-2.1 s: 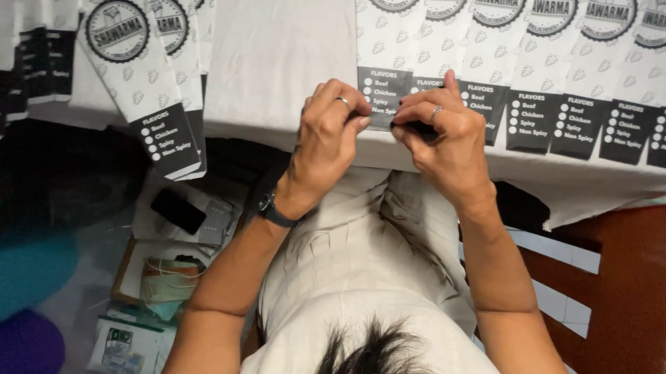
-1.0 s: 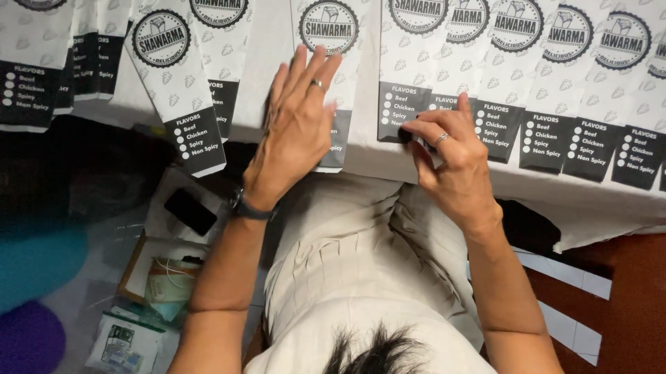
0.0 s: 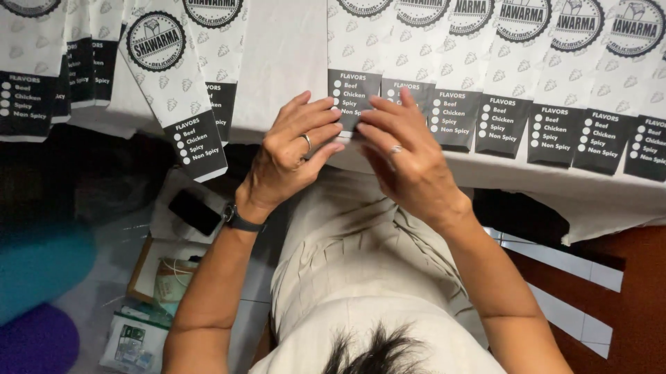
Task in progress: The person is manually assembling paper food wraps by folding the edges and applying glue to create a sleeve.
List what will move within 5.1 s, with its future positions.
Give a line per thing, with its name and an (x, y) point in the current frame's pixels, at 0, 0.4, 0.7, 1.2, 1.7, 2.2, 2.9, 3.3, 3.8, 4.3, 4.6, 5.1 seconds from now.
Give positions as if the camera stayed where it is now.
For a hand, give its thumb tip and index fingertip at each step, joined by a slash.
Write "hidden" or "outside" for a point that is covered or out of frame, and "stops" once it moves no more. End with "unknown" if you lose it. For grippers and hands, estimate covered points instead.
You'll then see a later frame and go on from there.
shawarma paper wrapper: (357, 39) (356, 40) (354, 42) (339, 39) stops
shawarma paper wrapper: (213, 47) (213, 47) (213, 47) (209, 48) (293, 44) (303, 38) (305, 37) (304, 36) (302, 30) stops
shawarma paper wrapper: (174, 86) (174, 86) (174, 86) (174, 86) (174, 86) (174, 86) (174, 86) (174, 86) (219, 80) (216, 37) (221, 43) (217, 43)
left hand: (344, 140)/(339, 128) (344, 138)/(338, 130) (340, 123)/(336, 128) (264, 90)/(246, 59) (303, 100)/(312, 50) (305, 84)/(303, 66) (291, 125)/(292, 120) (261, 122)/(279, 115) (261, 118)/(233, 75) (244, 53)/(231, 16) (247, 71)/(246, 31) (237, 61)/(235, 39)
right hand: (362, 142)/(365, 128) (355, 136)/(363, 135) (359, 126)/(366, 131) (364, 126)/(358, 125) (373, 126)/(356, 124) (373, 128)/(355, 123) (305, 127)/(310, 129) (308, 127)/(305, 127) (310, 130)/(292, 132) (307, 127)/(269, 114) (300, 129)/(266, 117) (299, 132)/(259, 123)

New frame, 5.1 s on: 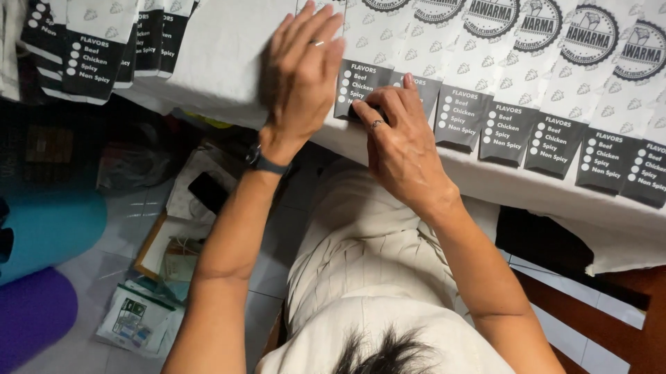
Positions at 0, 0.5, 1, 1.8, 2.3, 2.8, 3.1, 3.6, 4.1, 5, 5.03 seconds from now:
shawarma paper wrapper: (317, 26) (306, 22) (284, 24) (267, 27) stops
shawarma paper wrapper: hidden hidden hidden (131, 15) (210, 27) (231, 18) (241, 17) (223, 21) (227, 22) stops
left hand: (340, 44)/(339, 23) (294, 116)/(291, 101) (279, 109)/(276, 106) (154, 20)/outside (236, 59)/(244, 17) (254, 38)/(247, 8) (258, 30)/outside (219, 107)/(216, 93) (224, 107)/(216, 96) (221, 95)/(200, 86) (227, 93)/(200, 85)
right hand: (385, 117)/(356, 103) (335, 119)/(317, 104) (292, 110)/(295, 117) (298, 109)/(289, 117) (297, 111)/(276, 104) (297, 109)/(270, 101) (295, 110)/(268, 102) (228, 115)/(228, 106) (235, 104)/(237, 107) (248, 98)/(245, 101) (246, 97)/(246, 102)

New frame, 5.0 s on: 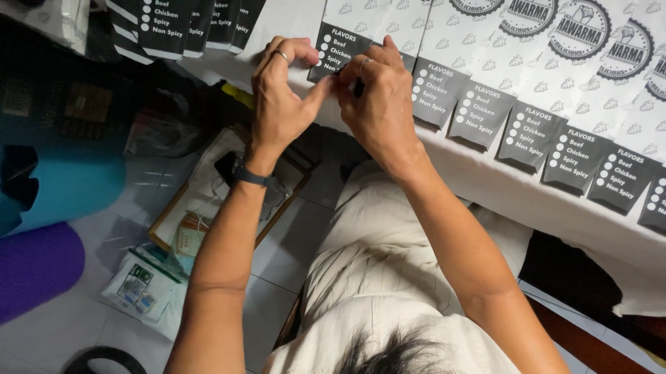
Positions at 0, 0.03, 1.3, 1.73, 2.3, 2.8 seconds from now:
shawarma paper wrapper: (356, 10) (355, 11) outside stops
right hand: (345, 83)/(346, 86) (344, 82)/(346, 86) (352, 85)/(344, 87) (354, 85)/(344, 88) (347, 84)/(337, 79) (348, 85)/(322, 66)

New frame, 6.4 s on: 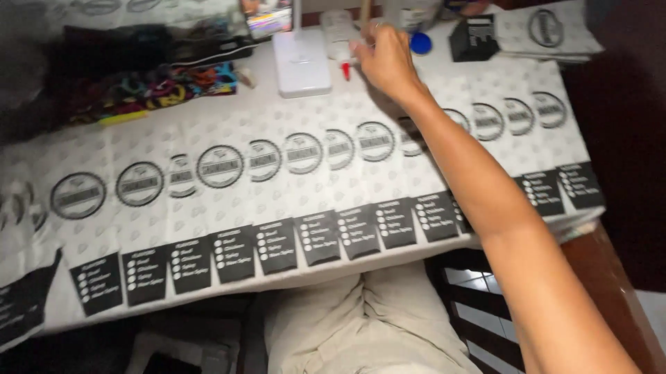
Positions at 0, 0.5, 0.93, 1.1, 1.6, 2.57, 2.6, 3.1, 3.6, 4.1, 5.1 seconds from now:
white glue bottle with red tip: (339, 36) (351, 32) outside outside outside outside outside outside outside outside outside
right hand: (354, 45)/(364, 40) (347, 38)/(361, 23) outside outside outside outside outside outside outside outside (641, 232)/outside

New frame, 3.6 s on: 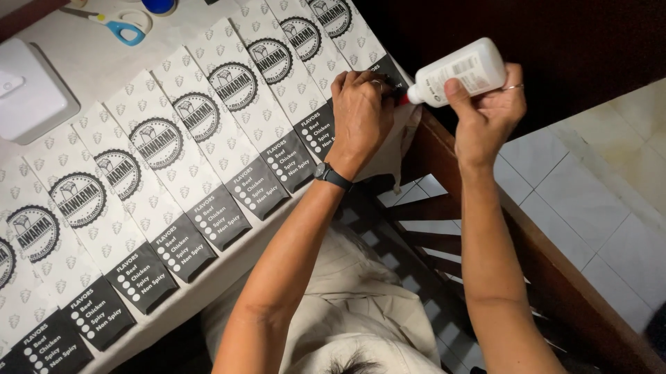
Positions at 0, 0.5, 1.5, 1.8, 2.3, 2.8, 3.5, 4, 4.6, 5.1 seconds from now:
white glue bottle with red tip: (457, 75) (453, 77) (423, 99) (432, 96) (413, 106) (461, 95) (400, 111) (370, 128) (365, 131) (420, 118)
left hand: (385, 99)/(390, 94) (367, 104)/(380, 99) (364, 146)/(355, 126) (371, 144)/(358, 124) (352, 126)/(356, 124) (334, 121)/(351, 120) (331, 159)/(327, 148) (337, 167)/(326, 150) (318, 153)/(328, 151) (296, 154)/(295, 136)
right hand: (448, 80)/(480, 74) (447, 81)/(477, 75) (410, 106)/(441, 95) (414, 100)/(448, 90) (397, 110)/(427, 96) (458, 99)/(488, 87) (388, 114)/(422, 102) (357, 133)/(388, 118) (351, 135)/(382, 120) (420, 119)/(454, 96)

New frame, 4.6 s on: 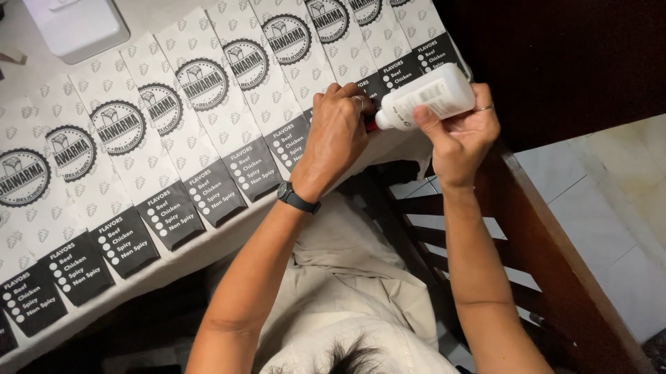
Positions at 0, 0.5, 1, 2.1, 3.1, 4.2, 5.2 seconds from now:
white glue bottle with red tip: (427, 100) (482, 96) (404, 115) (408, 117) (340, 144) (389, 129) (326, 148)
left hand: (363, 122)/(373, 121) (341, 119)/(346, 99) (343, 160)/(332, 151) (323, 147)/(343, 140) (315, 184)/(300, 165) (269, 158)/(285, 154) (265, 188)/(260, 181)
right hand: (408, 103)/(442, 93) (480, 99)/(519, 80) (391, 123)/(424, 108) (396, 120)/(427, 112) (333, 152)/(363, 136) (382, 134)/(412, 113) (319, 159)/(348, 139)

